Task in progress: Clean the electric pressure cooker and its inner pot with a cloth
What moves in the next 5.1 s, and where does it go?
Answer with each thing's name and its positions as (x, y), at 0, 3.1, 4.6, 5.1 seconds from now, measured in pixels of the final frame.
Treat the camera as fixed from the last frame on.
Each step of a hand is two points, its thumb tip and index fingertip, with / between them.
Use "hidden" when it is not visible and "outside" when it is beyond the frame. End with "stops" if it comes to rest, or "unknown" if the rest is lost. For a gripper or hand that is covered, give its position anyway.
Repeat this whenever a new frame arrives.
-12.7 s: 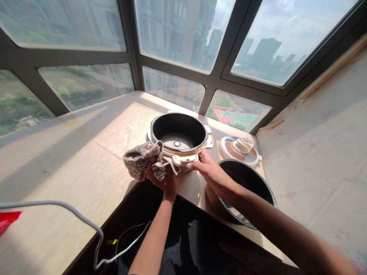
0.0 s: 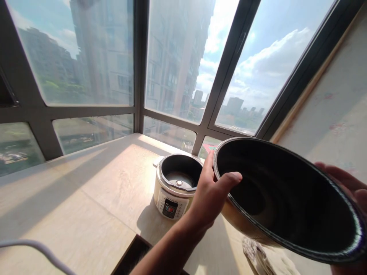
electric pressure cooker body: (178, 186) (181, 186) (191, 198) (193, 198)
dark metal inner pot: (284, 200) (181, 189) stops
round cooker lid with handle: (239, 194) (239, 194) (238, 187) (236, 159)
left hand: (240, 173)/(229, 150) (161, 162)/(154, 160) (169, 173)/(165, 168) (169, 173)/(165, 169)

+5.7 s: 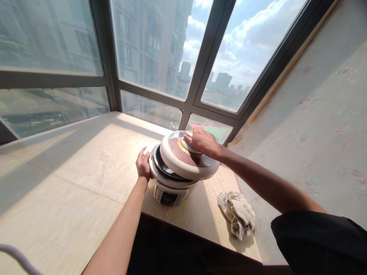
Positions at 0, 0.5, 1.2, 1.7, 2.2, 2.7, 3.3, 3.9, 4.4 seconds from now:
electric pressure cooker body: (169, 183) (172, 187) (173, 189) (174, 189) (174, 189) (174, 189) (174, 189) (174, 191) (171, 190)
round cooker lid with handle: (189, 154) (182, 158) (177, 160) stops
right hand: (184, 136)/(192, 134) (175, 140)/(185, 138) (172, 143)/(182, 141) (172, 145)/(180, 142) (174, 146)/(179, 142) (175, 148)/(177, 144) (181, 153)/(179, 140) (209, 164)/(205, 161) (209, 163)/(208, 161)

